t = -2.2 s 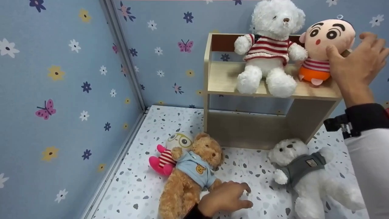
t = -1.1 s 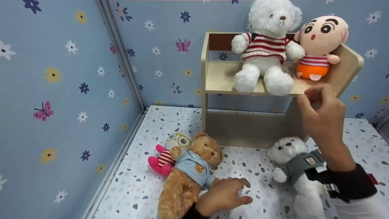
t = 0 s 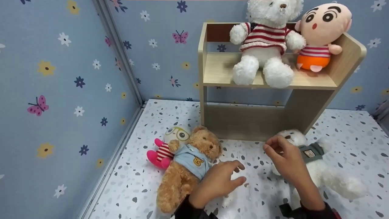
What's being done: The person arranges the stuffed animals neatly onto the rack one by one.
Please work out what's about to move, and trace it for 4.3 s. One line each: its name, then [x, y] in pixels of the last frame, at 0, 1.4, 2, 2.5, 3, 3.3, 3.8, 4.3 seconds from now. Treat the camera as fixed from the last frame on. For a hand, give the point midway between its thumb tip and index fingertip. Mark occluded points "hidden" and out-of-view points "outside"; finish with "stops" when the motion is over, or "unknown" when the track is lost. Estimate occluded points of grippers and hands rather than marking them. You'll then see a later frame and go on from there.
brown teddy bear in a light blue shirt: [191, 164] [191, 164] [191, 164] [200, 165] stops
left hand: [242, 171] [216, 150] [191, 142] [185, 141] [183, 142] stops
right hand: [260, 142] [228, 169] [216, 171] [208, 173] [211, 176] [212, 177] [214, 177] [215, 176]

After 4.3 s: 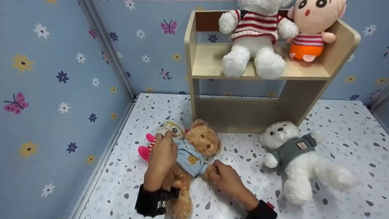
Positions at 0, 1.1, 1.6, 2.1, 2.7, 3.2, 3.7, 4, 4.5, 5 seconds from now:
brown teddy bear in a light blue shirt: [190, 162] [202, 155] [210, 152] [215, 148] [219, 146] [221, 146] [222, 145] [222, 144] [221, 144] [218, 144]
left hand: [171, 137] [182, 134] [189, 134] [194, 133] [197, 132] stops
right hand: [207, 170] [222, 152] [232, 147] [237, 142] [242, 139] [244, 138] [244, 135] [242, 132] [240, 130] [235, 129]

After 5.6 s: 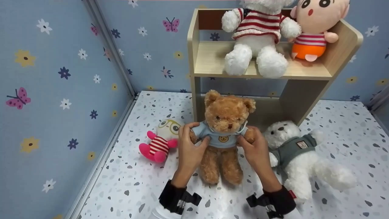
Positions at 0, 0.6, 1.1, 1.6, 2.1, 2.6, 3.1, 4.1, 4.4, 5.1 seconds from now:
brown teddy bear in a light blue shirt: [222, 140] [222, 137] [223, 133] [224, 128] [224, 123] [224, 117] [225, 113] [224, 105] [224, 103] [223, 100]
left hand: [200, 127] [199, 126] [199, 125] [198, 124] [199, 124] [204, 129] [208, 139] [211, 150] stops
right hand: [236, 129] [237, 125] [238, 121] [239, 116] [240, 115] [239, 108] [240, 104] [237, 96] [237, 93] [234, 87]

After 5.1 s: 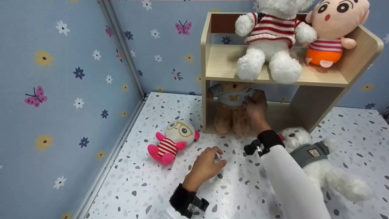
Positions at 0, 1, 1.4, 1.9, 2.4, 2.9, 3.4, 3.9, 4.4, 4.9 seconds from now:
left hand: [220, 154] [220, 154] [220, 155] [219, 154] [219, 155] [219, 155] [220, 155] [221, 155] [229, 158] [237, 163]
right hand: [244, 91] [244, 98] [246, 99] [244, 99] [246, 101] [244, 99] [245, 105] [254, 104] [253, 124] [265, 136]

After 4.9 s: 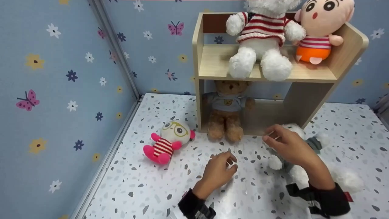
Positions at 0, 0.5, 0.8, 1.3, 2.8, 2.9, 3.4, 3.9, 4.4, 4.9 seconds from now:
left hand: [232, 161] [241, 168] [247, 170] [254, 167] [274, 156] [275, 157] [279, 158] [277, 159] [276, 158] [272, 155]
right hand: [258, 133] [273, 136] [286, 135] [304, 133] [319, 136] [319, 136] [315, 139] [311, 141] [309, 141] [308, 140]

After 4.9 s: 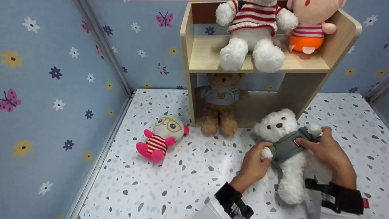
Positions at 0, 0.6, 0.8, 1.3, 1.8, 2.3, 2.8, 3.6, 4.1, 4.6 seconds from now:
white teddy bear in a grey-green shirt: [291, 148] [284, 147] [284, 146] [282, 145] [280, 145] [278, 144] [277, 144] stops
left hand: [266, 148] [261, 141] [261, 140] [259, 138] [257, 136] [256, 135] [255, 134] [253, 134] stops
right hand: [302, 132] [300, 133] [299, 133] [298, 133] [296, 133] [296, 133] [295, 132] [290, 133] stops

